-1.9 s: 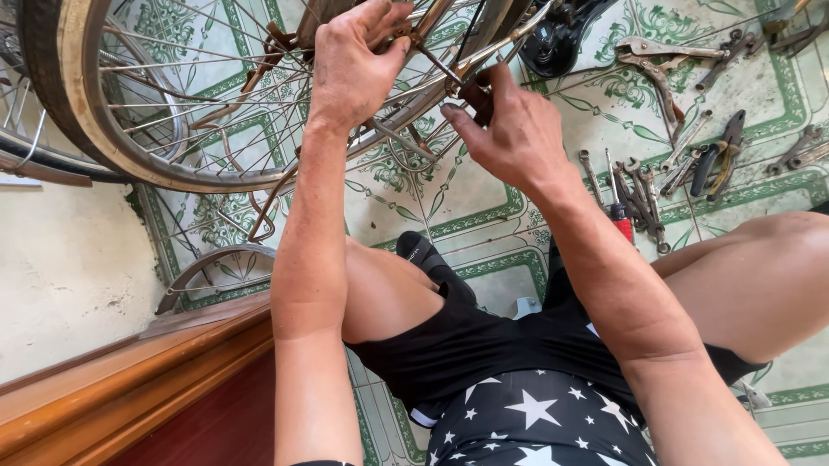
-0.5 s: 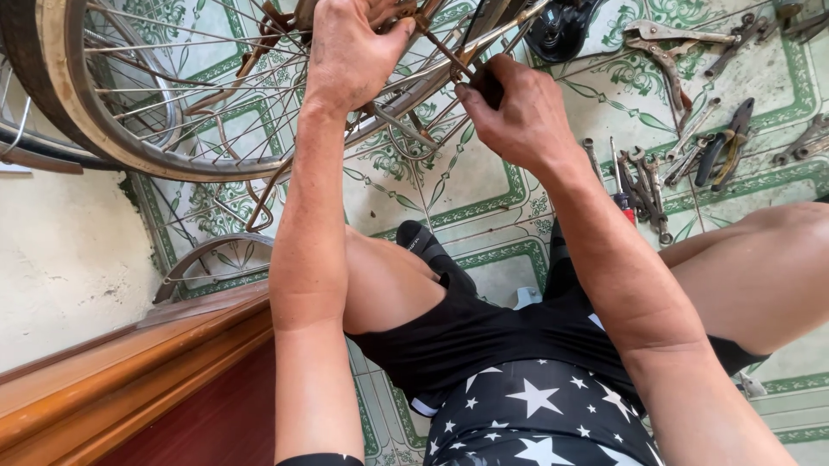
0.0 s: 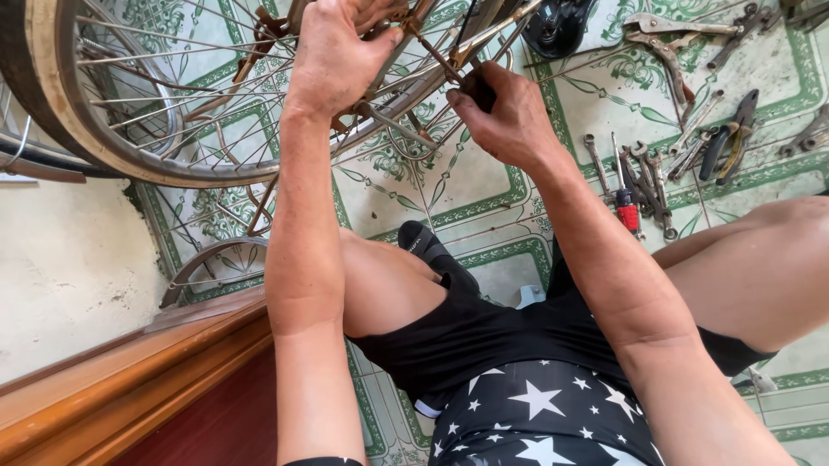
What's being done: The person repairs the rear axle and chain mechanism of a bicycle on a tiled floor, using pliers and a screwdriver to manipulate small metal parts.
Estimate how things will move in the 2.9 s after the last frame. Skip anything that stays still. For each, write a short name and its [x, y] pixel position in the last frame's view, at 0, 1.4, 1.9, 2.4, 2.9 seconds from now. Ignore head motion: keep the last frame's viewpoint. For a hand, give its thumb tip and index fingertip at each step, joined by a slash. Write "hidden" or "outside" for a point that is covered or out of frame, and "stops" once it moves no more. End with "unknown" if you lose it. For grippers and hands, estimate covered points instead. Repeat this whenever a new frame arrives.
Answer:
screwdriver with dark red handle: [470, 85] [513, 178] [514, 227] [516, 228] [537, 232]
left hand: [400, 29]/outside [443, 63]/[437, 49] [479, 212]/[467, 206] [490, 212]/[480, 215] [480, 205]/[473, 212]
right hand: [455, 95]/[473, 100] [507, 186]/[516, 184] [505, 230]/[516, 233] [508, 227]/[515, 237] [531, 212]/[541, 214]

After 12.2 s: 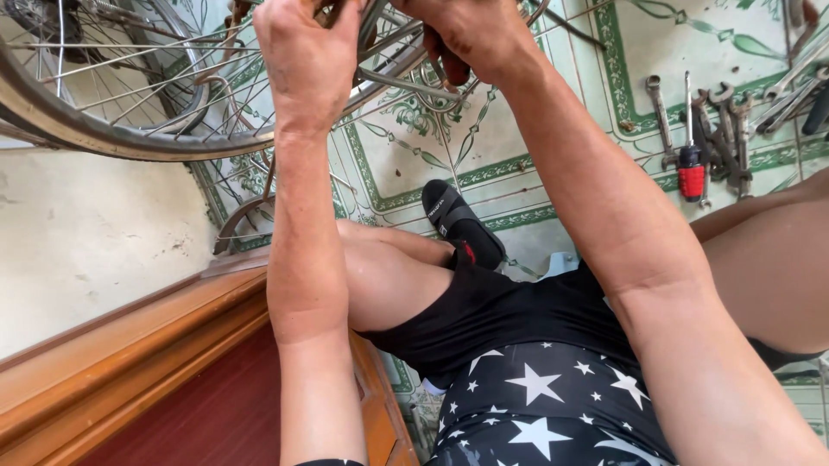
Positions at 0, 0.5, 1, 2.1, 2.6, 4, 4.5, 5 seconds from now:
screwdriver with dark red handle: [449, 60] [446, 65] [448, 65] outside outside [573, 198] [575, 193] [576, 187]
small rusty metal part: hidden hidden hidden hidden hidden [536, 163] [527, 158] [521, 151]
right hand: outside/[422, 43] [428, 17]/[435, 60] [417, 4]/[429, 57] outside outside [564, 180]/[591, 162] [525, 168]/[532, 159] [516, 154]/[515, 149]

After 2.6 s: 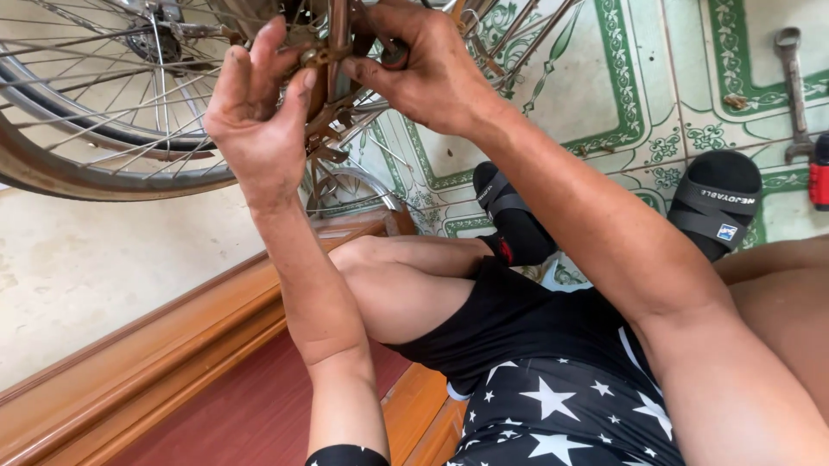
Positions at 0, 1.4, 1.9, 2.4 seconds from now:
screwdriver with dark red handle: [391, 52] [641, 195] [643, 189] [646, 182]
small rusty metal part: hidden [600, 148] [590, 141] [576, 139]
right hand: [350, 69]/[352, 35] [635, 170]/[673, 150] [582, 156]/[593, 145] [564, 147]/[567, 139]

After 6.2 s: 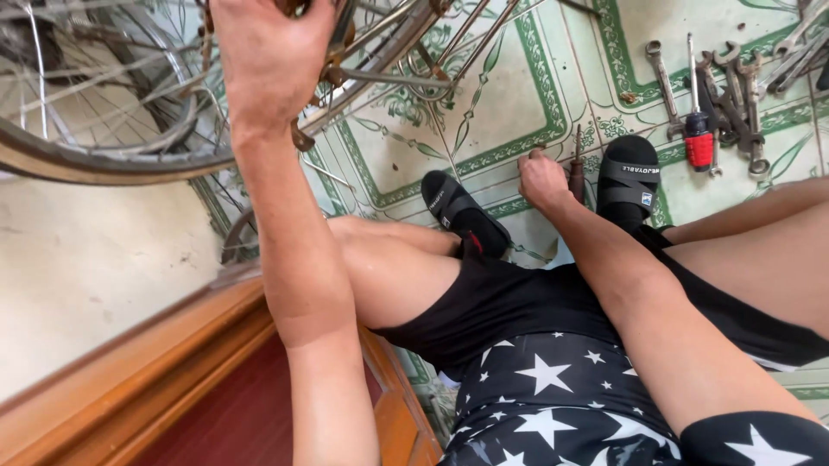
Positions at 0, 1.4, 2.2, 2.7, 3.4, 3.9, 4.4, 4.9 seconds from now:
small rusty metal part: [535, 155] outside outside outside outside outside outside outside
right hand: [527, 179]/[526, 169] outside outside outside outside outside outside outside

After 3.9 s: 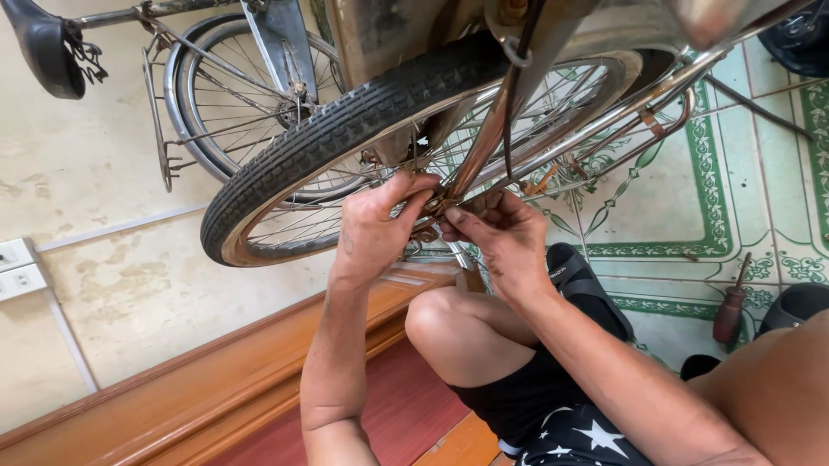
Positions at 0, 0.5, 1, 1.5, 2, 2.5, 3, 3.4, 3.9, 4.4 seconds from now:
left hand: [426, 192]/[426, 181] [427, 191]/[429, 177] [430, 190]/[434, 178] [428, 192]/[438, 175] [427, 192]/[436, 178] [428, 193]/[434, 176] [430, 195]/[437, 181] [429, 198]/[437, 181] [437, 212]/[438, 183] [433, 213]/[434, 183]

